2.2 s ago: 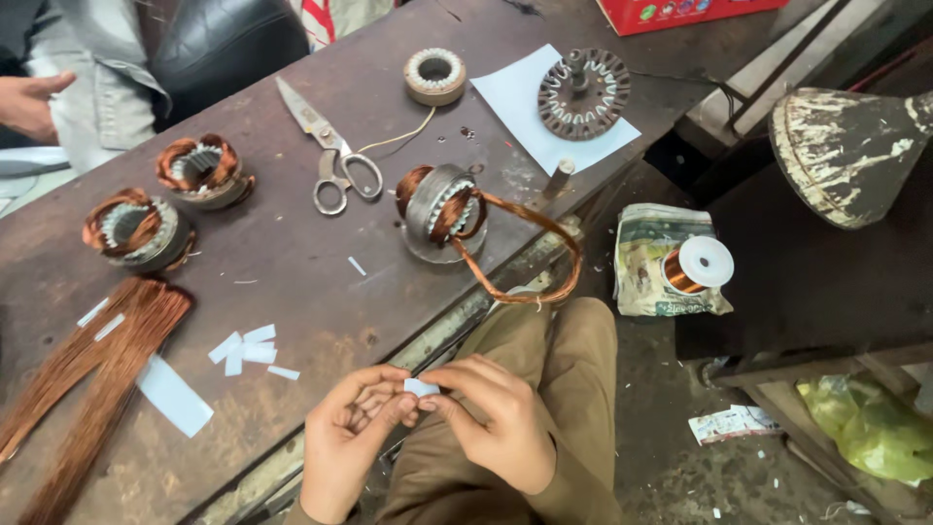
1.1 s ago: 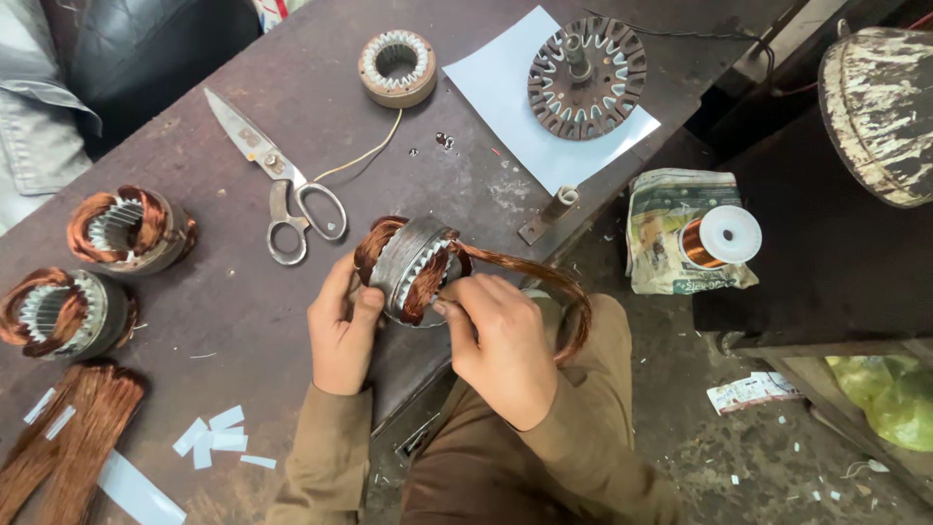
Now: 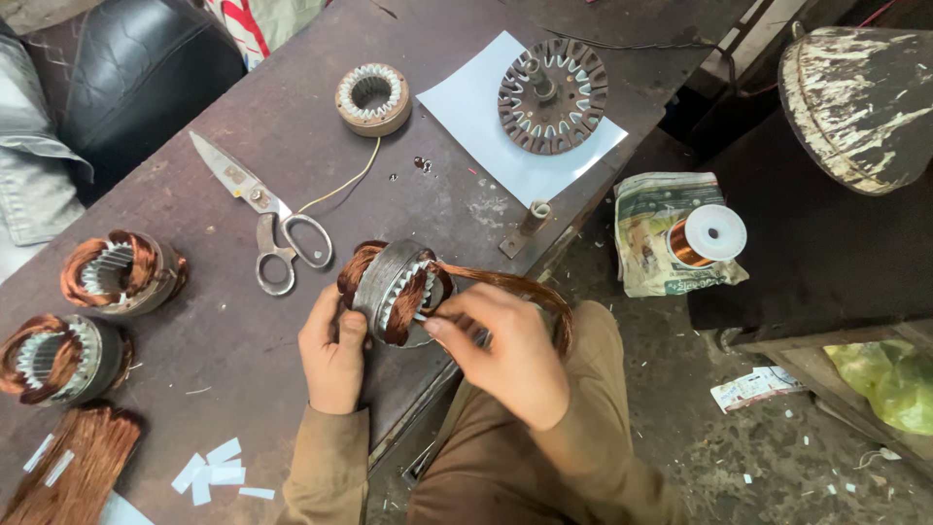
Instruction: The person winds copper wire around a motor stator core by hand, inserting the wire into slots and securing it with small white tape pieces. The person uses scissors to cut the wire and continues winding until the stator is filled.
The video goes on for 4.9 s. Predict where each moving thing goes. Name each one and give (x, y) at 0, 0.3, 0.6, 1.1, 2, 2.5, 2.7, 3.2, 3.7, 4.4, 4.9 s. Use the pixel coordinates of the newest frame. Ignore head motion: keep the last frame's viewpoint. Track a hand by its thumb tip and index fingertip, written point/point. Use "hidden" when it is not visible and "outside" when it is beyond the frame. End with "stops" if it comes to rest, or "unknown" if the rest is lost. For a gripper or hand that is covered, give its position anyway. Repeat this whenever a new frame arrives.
steel stator core with copper windings: (394, 290) (393, 291) (393, 290) (392, 291) (404, 306) (400, 314) (400, 317) (397, 322) (396, 320) (398, 313) (396, 328)
copper wire coil loop: (528, 295) (528, 295) (528, 295) (528, 295) (461, 410) (466, 437) (463, 454) outside outside outside (432, 498)
left hand: (356, 314)/(357, 277) (355, 311)/(356, 275) (354, 313)/(354, 279) (354, 314)/(352, 279) (367, 288)/(361, 277) (365, 344)/(361, 316) (366, 348)/(363, 325) (388, 354)/(362, 304) (390, 358)/(367, 316) (392, 355)/(364, 328) (399, 365)/(364, 333)
right hand: (434, 321)/(438, 311) (418, 319)/(429, 319) (414, 332)/(417, 327) (425, 363)/(409, 328) outside/(420, 513) outside outside/(471, 523) (426, 406)/(465, 303) (416, 370)/(405, 286) (409, 324)/(388, 264) (416, 498)/(431, 456)

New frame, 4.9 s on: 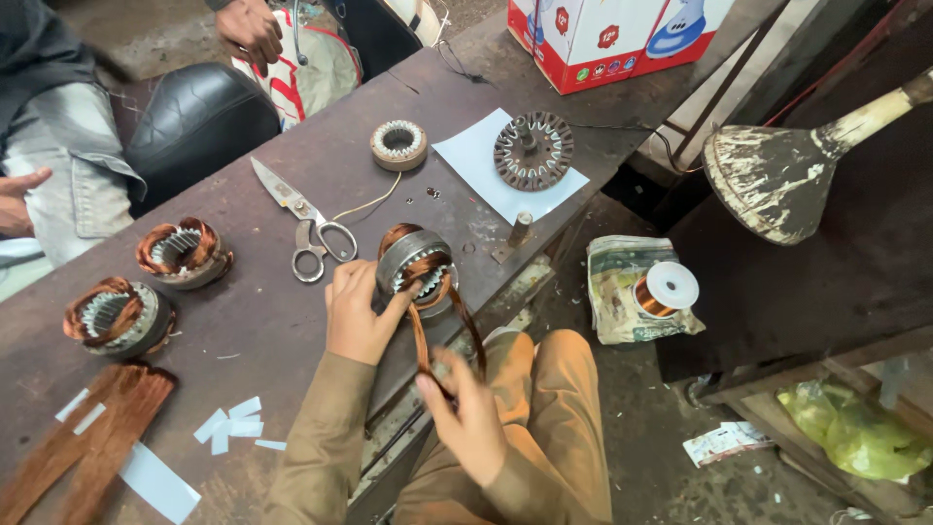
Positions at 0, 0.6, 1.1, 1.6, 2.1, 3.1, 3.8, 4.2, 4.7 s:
copper wire coil loop: (446, 338) (443, 344) (437, 355) (431, 329) (435, 338) (427, 299) stops
left hand: (416, 291)/(392, 268) (434, 388)/(446, 379) (437, 397)/(454, 400) (459, 444)/(447, 436) (433, 354)/(430, 336) (393, 257)/(406, 246) (410, 262)/(413, 258) (404, 258)/(413, 237) (405, 264)/(418, 258)
right hand: (424, 390)/(437, 361) (469, 414)/(469, 390) (504, 413)/(473, 397) (433, 424)/(408, 402) (461, 346)/(465, 330) (442, 267)/(458, 268) (438, 280)/(448, 267) (442, 289)/(453, 275) (450, 281)/(448, 268)

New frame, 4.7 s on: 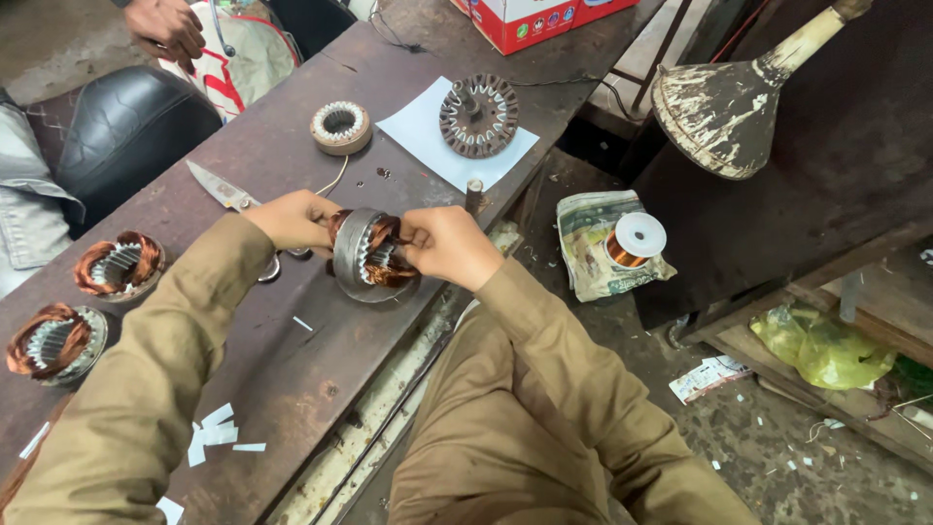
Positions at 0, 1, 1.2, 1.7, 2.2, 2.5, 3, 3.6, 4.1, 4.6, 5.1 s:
left hand: (361, 240)/(374, 233) (341, 242)/(352, 222) (343, 242)/(355, 217) (343, 240)/(356, 214) (343, 239)/(350, 217) (340, 234)/(357, 213) (341, 243)/(350, 218) (341, 236)/(349, 213) (340, 240)/(352, 217) (350, 236)/(361, 216) (344, 236)/(352, 220)
right hand: (408, 250)/(404, 238) (403, 252)/(401, 242) (402, 254)/(402, 245) (407, 260)/(400, 251) (410, 261)/(404, 251) (401, 254)/(400, 247) (408, 257)/(406, 250) stops

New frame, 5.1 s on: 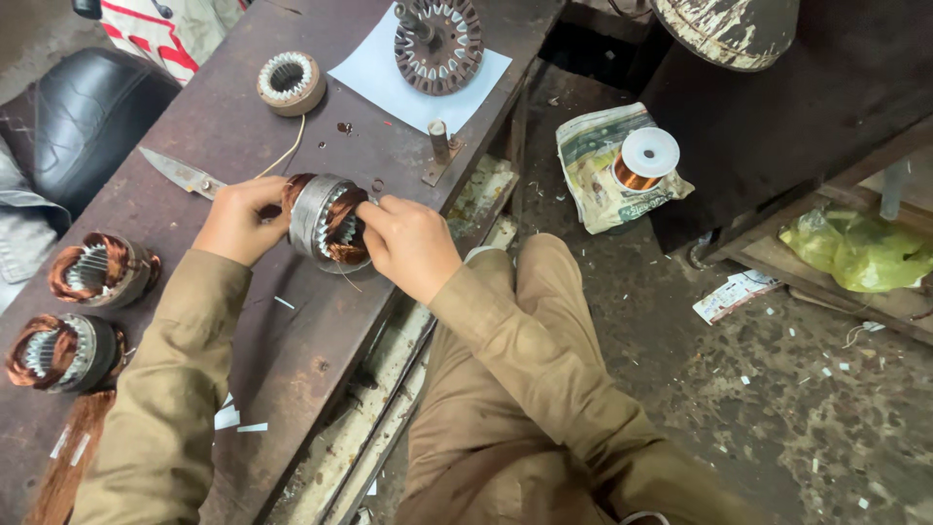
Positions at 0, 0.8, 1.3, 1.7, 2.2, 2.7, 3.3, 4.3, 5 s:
small folded white insulation piece: hidden hidden hidden hidden hidden (200, 419) hidden (384, 366) (392, 350)
small flat white insulation piece: (226, 420) (226, 420) (226, 420) (226, 420) (226, 420) (226, 420) (287, 391) (292, 384) (292, 384)
left hand: (300, 207)/(305, 188) (298, 209)/(307, 190) (316, 195)/(309, 187) (315, 195)/(310, 182) (278, 196)/(277, 188) (300, 429)/(222, 415) (298, 423)/(288, 411) (364, 383)/(369, 360) (377, 370)/(373, 348)
right hand: (371, 227)/(366, 217) (365, 219)/(370, 213) (370, 220)/(365, 210) (359, 220)/(365, 212) (367, 215)/(374, 210) (377, 273)/(394, 277) (342, 348)/(349, 342) (375, 389)/(352, 372) (398, 357)/(387, 344)

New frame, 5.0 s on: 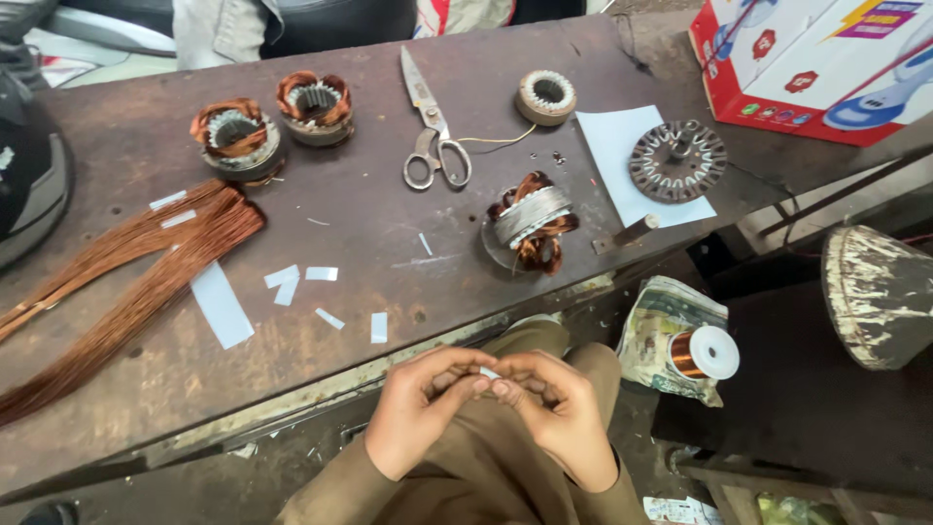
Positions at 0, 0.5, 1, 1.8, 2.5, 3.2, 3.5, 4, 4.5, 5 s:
small folded white insulation piece: (488, 373) (497, 363) (559, 249) hidden hidden hidden hidden hidden hidden hidden
small flat white insulation piece: (379, 328) (379, 328) (379, 328) (379, 328) (379, 328) (379, 328) (379, 328) (373, 324) (367, 320) (348, 277)
left hand: (479, 383)/(487, 362) (488, 361)/(489, 349) (527, 219)/(506, 175) (530, 221)/(521, 182) (525, 223)/(519, 187) (516, 205)/(518, 182) (514, 203)/(516, 182) (493, 254)/(492, 205) (385, 336)/(397, 314) (474, 196)/(491, 180)
right hand: (499, 385)/(496, 367) (508, 366)/(509, 358) (575, 271)/(577, 251) (555, 259)/(558, 253) (552, 250)/(558, 249) (545, 242)/(561, 251) (548, 241)/(594, 224) (557, 239)/(552, 181) (562, 235)/(540, 176) (541, 271)/(550, 252)

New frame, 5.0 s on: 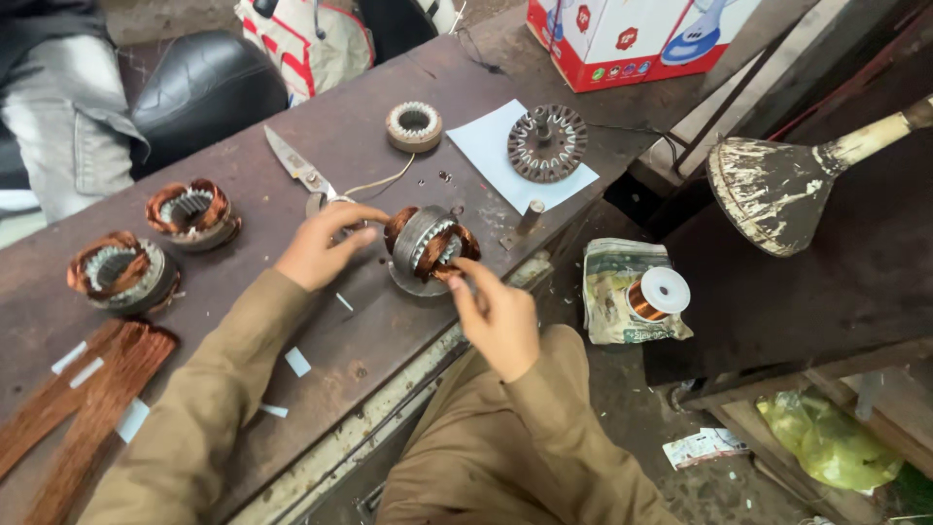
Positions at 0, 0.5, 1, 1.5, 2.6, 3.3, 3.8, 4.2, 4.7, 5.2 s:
steel stator core with copper windings: (429, 244) (424, 241) (423, 241) (423, 234) (418, 234) (419, 234) (422, 232) (422, 229) (420, 233) (412, 235)
copper wire coil loop: (446, 270) (437, 270) (447, 255) (439, 255) (438, 255) (443, 254) (449, 250) (445, 246) (441, 253) (432, 256)
left hand: (375, 235)/(386, 215) (403, 247)/(427, 234) (398, 233)/(415, 227) (395, 241)/(413, 239) (379, 232)/(406, 227) (388, 233)/(407, 231) (395, 233)/(413, 230) (387, 229)/(414, 225) (394, 228)/(415, 218) (398, 238)/(417, 228)
right hand: (456, 280)/(459, 260) (435, 271)/(436, 264) (443, 276)/(449, 250) (426, 266)/(431, 249) (430, 268)/(440, 244) (424, 271)/(432, 248) (433, 258)/(441, 243) (440, 249)/(444, 244) (433, 255)/(438, 242) (430, 259)/(435, 252)

